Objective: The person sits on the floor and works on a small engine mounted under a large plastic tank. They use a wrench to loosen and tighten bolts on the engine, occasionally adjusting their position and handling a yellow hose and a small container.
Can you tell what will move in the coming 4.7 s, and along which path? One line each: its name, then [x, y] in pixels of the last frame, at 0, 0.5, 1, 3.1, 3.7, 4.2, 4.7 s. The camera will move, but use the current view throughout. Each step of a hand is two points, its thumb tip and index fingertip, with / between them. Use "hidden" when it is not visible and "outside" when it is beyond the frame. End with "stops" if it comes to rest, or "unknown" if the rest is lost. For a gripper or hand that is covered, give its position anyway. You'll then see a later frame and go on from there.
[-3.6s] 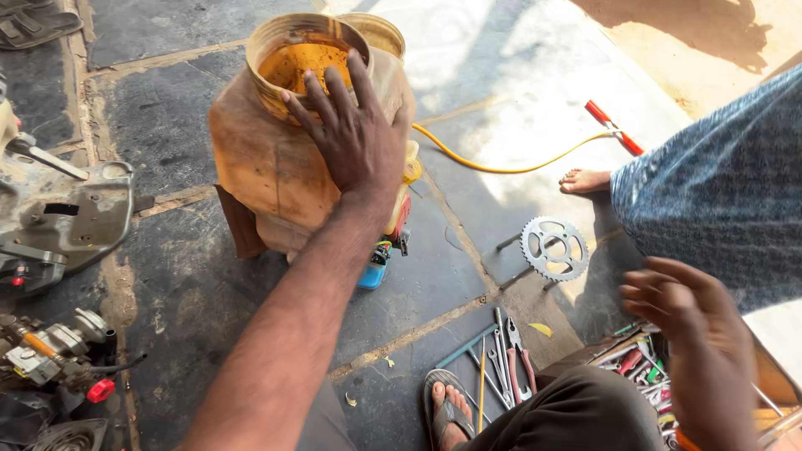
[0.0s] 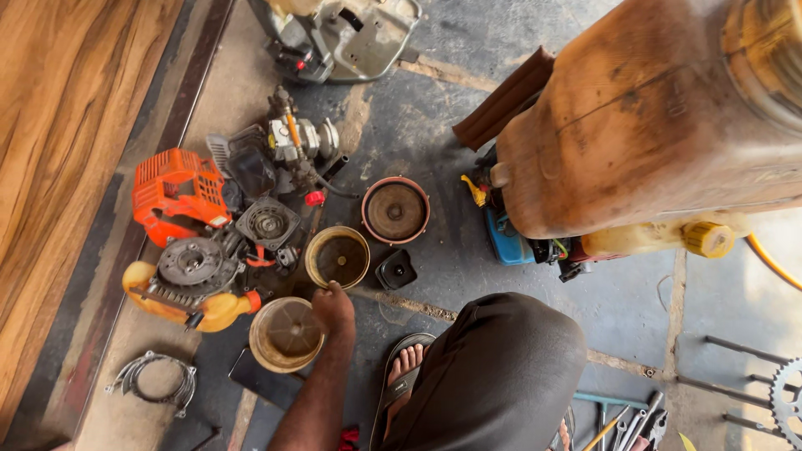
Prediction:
power sprayer with large orange plastic tank: [645, 138] [645, 138] [645, 138] hidden hidden hidden [582, 141]
round yellowish container with dark inside: [337, 258] [374, 275] stops
small black plastic cover: [396, 269] [400, 270] [375, 277] stops
left hand: [333, 275]/[336, 289] [397, 283]/[400, 299] [341, 277]/[349, 297] unknown

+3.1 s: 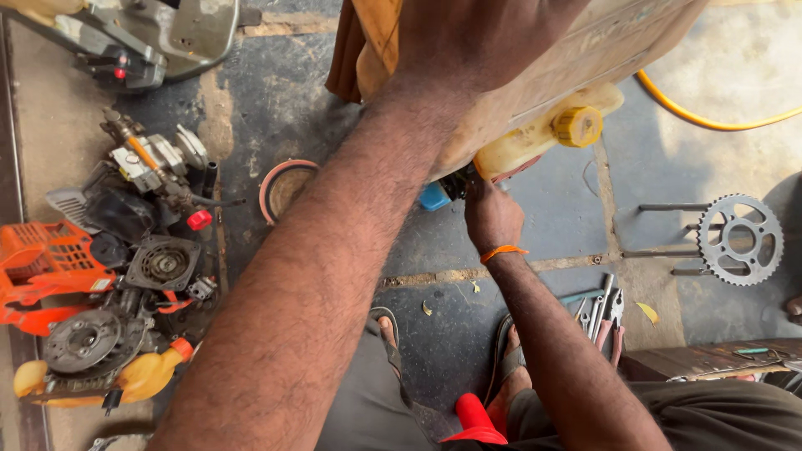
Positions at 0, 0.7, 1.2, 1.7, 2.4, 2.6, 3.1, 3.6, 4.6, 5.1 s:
power sprayer with large orange plastic tank: hidden hidden hidden [450, 52] [456, 87] stops
right hand: [473, 185]/[476, 176] [467, 199]/[473, 193] [463, 196]/[472, 189] [466, 175]/[472, 167] [456, 171]/[465, 157] [455, 169]/[463, 158] [467, 161]/[466, 154] [467, 150]/[475, 148] [447, 191]/[445, 177] [451, 202]/[451, 183]

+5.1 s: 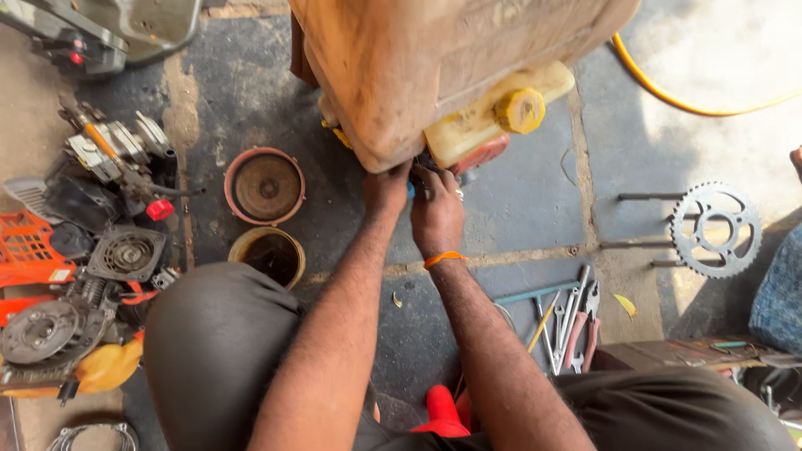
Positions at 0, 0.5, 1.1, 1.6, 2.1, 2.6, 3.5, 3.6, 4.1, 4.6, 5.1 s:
thin yellow-green fuel hose: hidden [417, 174] [419, 178] [420, 176] [436, 179] [427, 180] [426, 176] [426, 175] [426, 177] [432, 183] [424, 193]
left hand: [414, 149]/[404, 148] [417, 154]/[410, 159] [419, 159]/[415, 168] [416, 164]/[414, 173] [425, 167]/[407, 160] [413, 169]/[395, 158] [419, 171]/[402, 164] [419, 173]/[402, 165] [418, 173]/[399, 166] [383, 173]/[377, 179] [398, 166]/[403, 170]
right hand: [418, 186]/[418, 166] [424, 186]/[426, 177] [421, 189]/[427, 174] [424, 193]/[434, 182] [435, 197]/[430, 189] [431, 178]/[427, 178] [435, 172]/[432, 171] [434, 174]/[433, 172] [430, 186]/[432, 183] [430, 210]/[437, 205] [391, 201]/[389, 185]

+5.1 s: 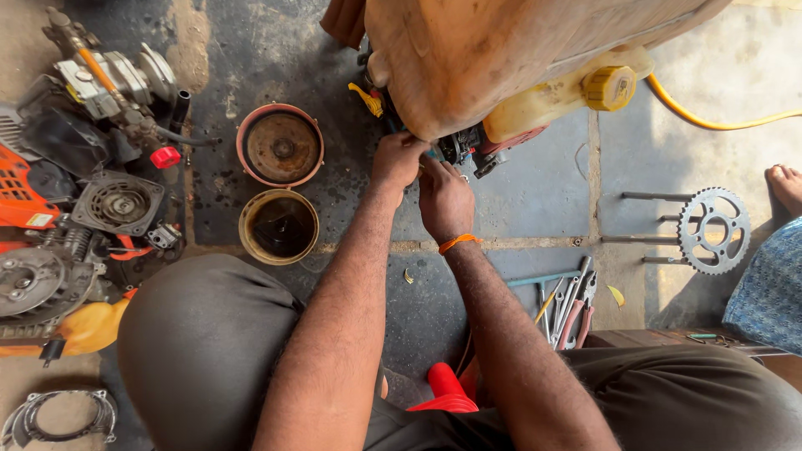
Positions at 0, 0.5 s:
right hand: [423, 172]/[422, 156] [438, 182]/[434, 185]

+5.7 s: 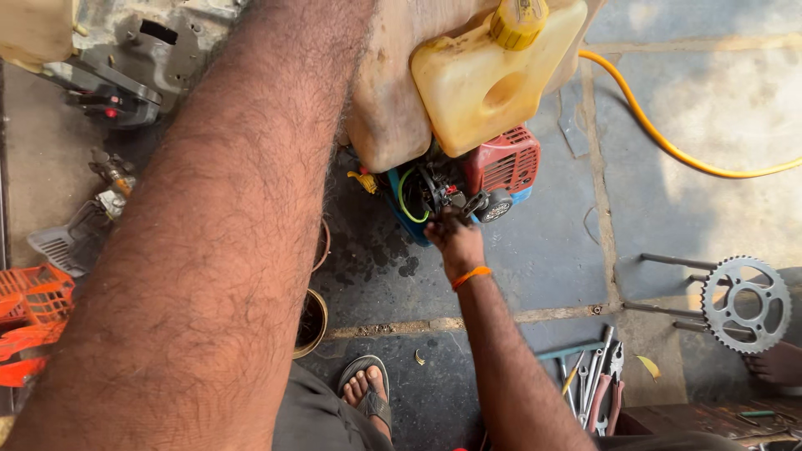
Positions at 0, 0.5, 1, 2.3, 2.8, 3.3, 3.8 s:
thin yellow-green fuel hose: [403, 198] [429, 236] hidden [489, 270] [510, 206] [529, 196] [551, 184]
right hand: [447, 211]/[444, 208] [456, 207]/[473, 180] [463, 212]/[441, 203] [500, 301]/[513, 295] [513, 212]/[545, 207] [530, 204]/[557, 190] [523, 259]/[525, 205]

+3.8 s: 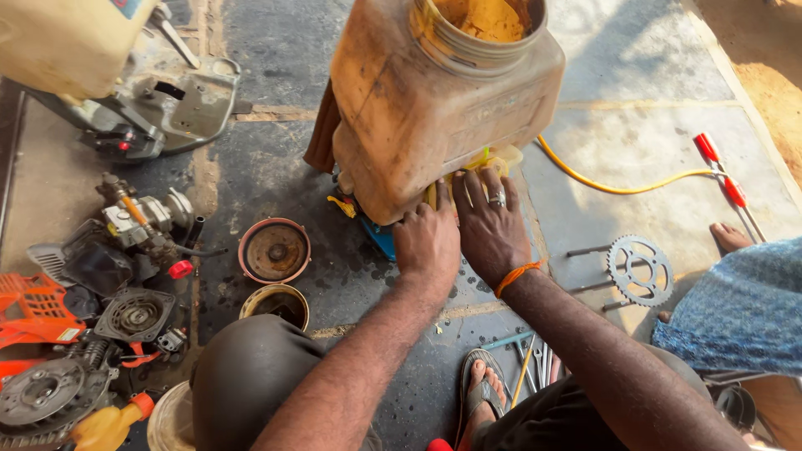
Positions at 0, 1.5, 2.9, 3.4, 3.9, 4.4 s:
thin yellow-green fuel hose: [474, 162] [433, 178] hidden hidden hidden hidden
left hand: [454, 222]/[436, 176] [432, 215]/[431, 198] [334, 208]/[336, 206] [326, 202]/[335, 212] [329, 212]/[343, 226] [337, 214]/[350, 227]
right hand: [463, 218]/[459, 176] [470, 222]/[456, 176] [425, 248]/[423, 235] [435, 249]/[427, 238] [431, 255]/[428, 243] [439, 263]/[431, 242]

